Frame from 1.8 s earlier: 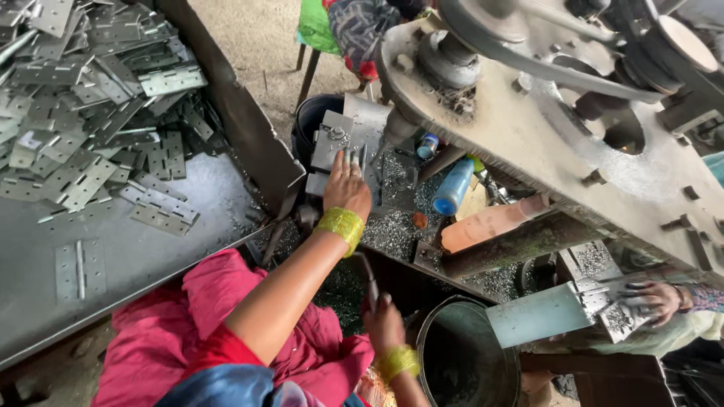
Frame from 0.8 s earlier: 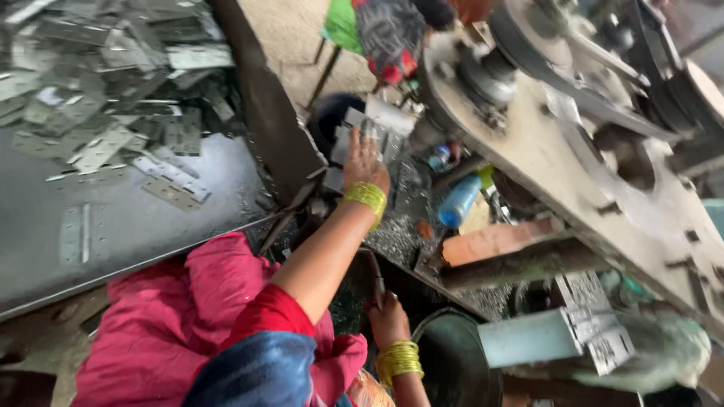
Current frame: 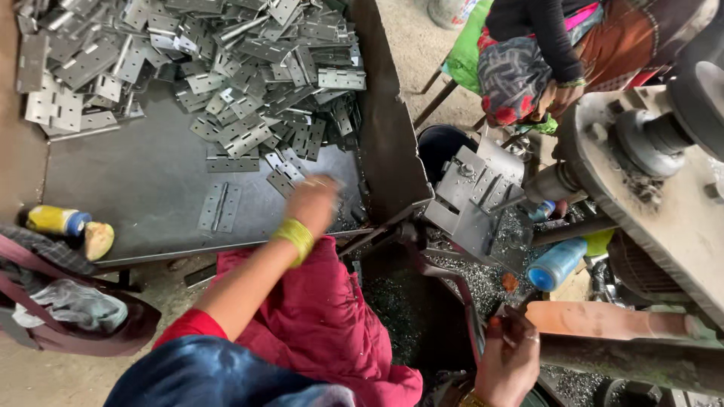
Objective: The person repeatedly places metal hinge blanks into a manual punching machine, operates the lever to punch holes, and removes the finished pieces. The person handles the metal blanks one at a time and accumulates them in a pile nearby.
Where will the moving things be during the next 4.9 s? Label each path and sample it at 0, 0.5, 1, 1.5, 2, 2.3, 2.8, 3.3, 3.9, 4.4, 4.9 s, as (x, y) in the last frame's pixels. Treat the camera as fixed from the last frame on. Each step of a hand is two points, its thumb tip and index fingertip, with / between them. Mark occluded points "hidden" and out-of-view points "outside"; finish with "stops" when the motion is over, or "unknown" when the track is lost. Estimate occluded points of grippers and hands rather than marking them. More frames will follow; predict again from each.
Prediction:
bent metal machine lever: (464, 292) (469, 279) (465, 284) (467, 287) (434, 309) (445, 305) (433, 310) (437, 312) (447, 306) (456, 298) (469, 303)
steel hinge: (489, 189) (489, 189) (489, 189) (489, 189) (494, 182) (494, 182) (500, 173) (507, 160) stops
steel hinge: (288, 167) (308, 203) (446, 204) (469, 226) (473, 216) (473, 216) (479, 205) (484, 191) (484, 188) (476, 218) (483, 221)
left hand: (327, 197)/(334, 190) (307, 204)/(299, 192) (416, 221)/(430, 217) (445, 250)/(442, 249) (460, 242)/(448, 232) (456, 242)/(447, 235) (460, 226)/(456, 217) (468, 215)/(466, 202) (462, 217)/(459, 210) (461, 243)/(452, 221) (484, 241)/(474, 237)
right hand: (495, 325)/(512, 316) (488, 306)/(505, 297) (482, 308)/(488, 305) (472, 306)/(481, 300) (429, 342)/(444, 334) (431, 336)/(445, 333) (430, 342)/(440, 346) (428, 340)/(441, 344) (434, 342)/(448, 339) (463, 332)/(491, 323) (484, 314)/(499, 301)

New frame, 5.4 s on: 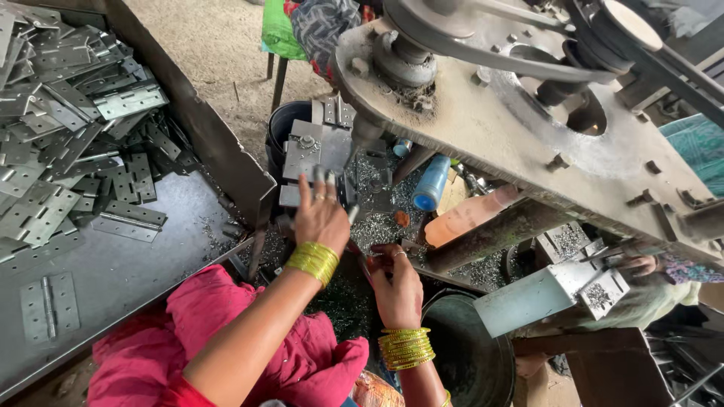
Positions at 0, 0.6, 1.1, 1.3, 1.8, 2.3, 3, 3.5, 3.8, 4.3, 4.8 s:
bent metal machine lever: (358, 254) (359, 251) (358, 267) (354, 274) (361, 266) (360, 272) (361, 268) (377, 242) (387, 236) (357, 241) (358, 251)
steel hinge: (339, 190) (337, 180) (336, 181) (336, 178) (336, 163) (334, 160) (327, 140) (335, 151) stops
steel hinge: (130, 222) (130, 222) (130, 222) (130, 222) (130, 222) (130, 222) (130, 222) (134, 220) (173, 253) stops
steel hinge: (41, 215) (41, 215) (41, 215) (41, 215) (41, 215) (41, 215) (41, 215) (41, 215) (36, 205) (104, 252) (363, 272)
left hand: (359, 211)/(327, 212) (338, 200)/(324, 201) (342, 201)/(329, 186) (342, 200)/(331, 190) (332, 192)/(325, 189) (336, 195)/(326, 194) (336, 170)/(336, 145) (173, 227)/(142, 207) (59, 226)/(39, 212) (139, 254)/(131, 259) (358, 279)/(360, 260)
right hand: (374, 265)/(378, 249) (369, 277)/(378, 264) (361, 300)/(370, 293) (359, 304)/(367, 300) (364, 300)/(374, 296) (361, 301)/(369, 299) (362, 309)/(365, 306) (429, 247)/(434, 236) (443, 232)/(445, 226) (386, 251)/(390, 240) (367, 268)/(375, 260)

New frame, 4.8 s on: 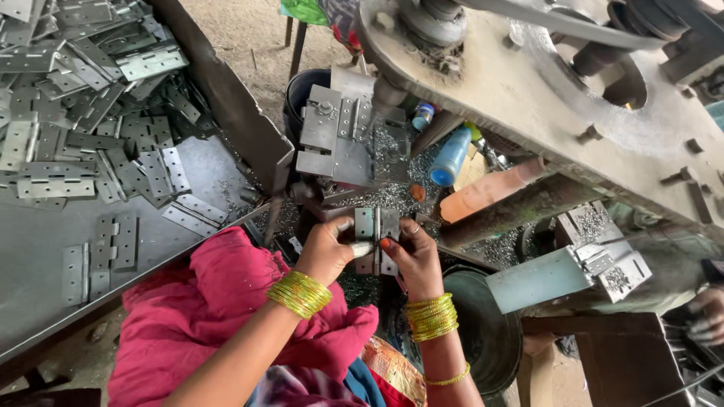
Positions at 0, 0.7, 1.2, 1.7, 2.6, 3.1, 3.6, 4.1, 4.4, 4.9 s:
bent metal machine lever: (373, 222) (374, 235) (371, 231) (370, 246) (372, 236) (367, 229) (369, 226) (371, 223) (367, 247) (375, 242)
steel hinge: (354, 119) (354, 119) (354, 111) (355, 108) (357, 85) (355, 76) hidden hidden hidden hidden
steel hinge: (377, 240) (354, 165) (352, 149) (349, 146) (352, 124) (353, 136) (370, 144) (355, 153) (351, 151) (350, 144)
left hand: (371, 248)/(374, 230) (350, 173)/(344, 159) (350, 173)/(343, 181) (350, 169)/(342, 163) (349, 152)/(346, 145) (350, 167)/(344, 152) (377, 173)/(370, 171) (355, 177)/(343, 176) (355, 169)/(346, 153) (360, 168)/(349, 171)
right hand: (381, 239)/(389, 232) (400, 241)/(405, 222) (375, 252)/(384, 236) (368, 271)/(385, 255) (378, 273)/(383, 267) (383, 251)/(406, 231) (384, 233)/(397, 216) (378, 240)/(390, 222) (371, 272)/(381, 264) (379, 269)/(382, 263)

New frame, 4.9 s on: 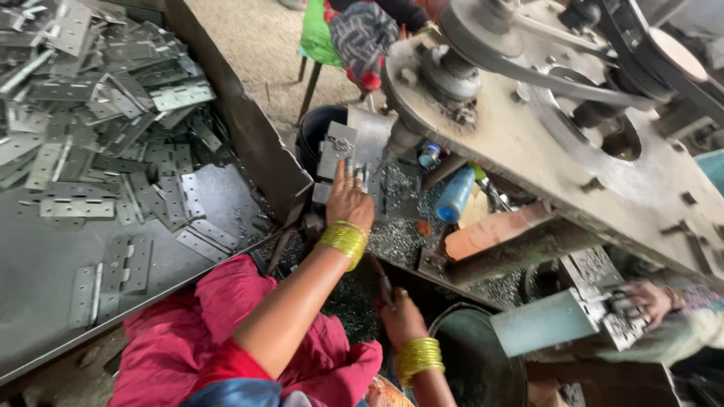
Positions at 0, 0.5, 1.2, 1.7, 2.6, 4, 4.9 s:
bent metal machine lever: (379, 275) (381, 264) (372, 280) (378, 242) (381, 257) (382, 271) (372, 279)
steel hinge: (362, 179) (364, 162) (367, 152) (368, 155) (368, 155) (371, 140) (376, 124)
steel hinge: (129, 262) (129, 262) (129, 262) (118, 260) (365, 205) (362, 176) (369, 153)
left hand: (370, 202)/(358, 203) (357, 195)/(358, 183) (365, 179)/(370, 156) (143, 242)/(121, 233) (356, 191)/(361, 172) (363, 202)/(358, 196) (364, 178)/(357, 174)
right hand: (383, 303)/(386, 296) (382, 299)/(394, 290) (369, 313)/(379, 305) (407, 262)/(410, 258) (388, 287)/(400, 269) (385, 306)/(388, 300) (378, 311)/(389, 305)

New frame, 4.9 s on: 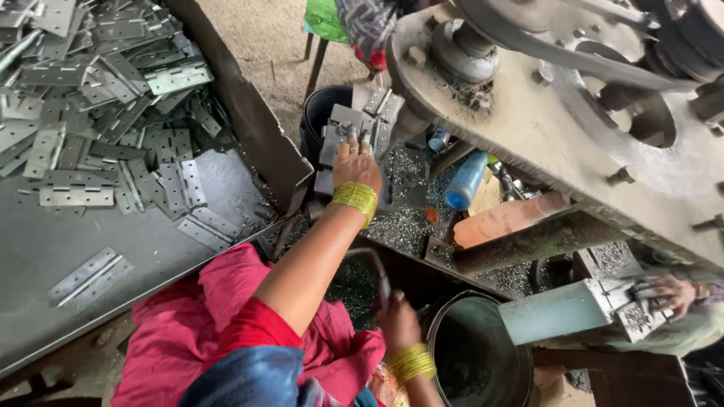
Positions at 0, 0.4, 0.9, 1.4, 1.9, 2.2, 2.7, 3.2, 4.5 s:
bent metal machine lever: (378, 267) (383, 248) (395, 257) (390, 251) (388, 256) (380, 266) (388, 260) (382, 261) (380, 237)
steel hinge: (374, 138) (370, 176) (385, 176) (376, 173) (370, 175) (371, 170) (376, 146) stops
steel hinge: (90, 279) (90, 279) (90, 279) (90, 279) (90, 279) (90, 279) (90, 279) (90, 279) (274, 236)
left hand: (370, 164)/(363, 159) (370, 202)/(360, 185) (390, 192)/(384, 189) (375, 197)/(365, 198) (368, 203)/(361, 205) (364, 194)/(358, 194) (365, 177)/(362, 176) (363, 169)/(360, 158) (273, 232)/(281, 216)
right hand: (383, 300)/(395, 293) (403, 270)/(423, 249) (407, 250)/(418, 236) (391, 279)/(404, 258) (390, 290)/(402, 276) (381, 300)/(396, 282) (386, 292)/(400, 283) (389, 297)/(400, 293) (402, 260)/(414, 247)

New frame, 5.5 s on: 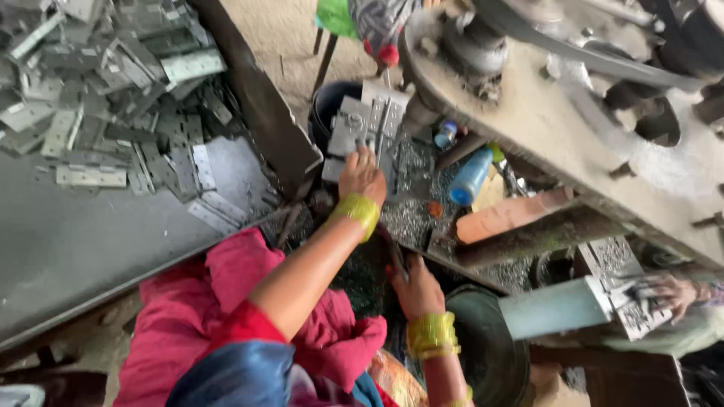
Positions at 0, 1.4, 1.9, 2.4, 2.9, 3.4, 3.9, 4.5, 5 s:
bent metal machine lever: (391, 246) (385, 234) (388, 234) (381, 257) (384, 259) (394, 254) (399, 244) (398, 231) hidden
steel hinge: (385, 116) (386, 95) (386, 95) (386, 95) hidden hidden hidden hidden hidden
steel hinge: (374, 155) (379, 180) (375, 170) (379, 154) (378, 160) (381, 147) (383, 131) (388, 135) (388, 135)
left hand: (368, 184)/(365, 175) (368, 201)/(372, 187) (381, 181)/(379, 162) (379, 180)/(371, 179) (373, 182)/(373, 170) (376, 177)/(375, 170) (373, 161)/(371, 153) (278, 207)/(288, 193) (210, 179)/(201, 164)
right hand: (391, 278)/(404, 273) (399, 253)/(423, 236) (401, 249)/(415, 236) (378, 284)/(392, 279) (382, 283)/(393, 282) (393, 279)/(404, 275) (401, 281)/(412, 276) (424, 274)/(429, 262) unknown

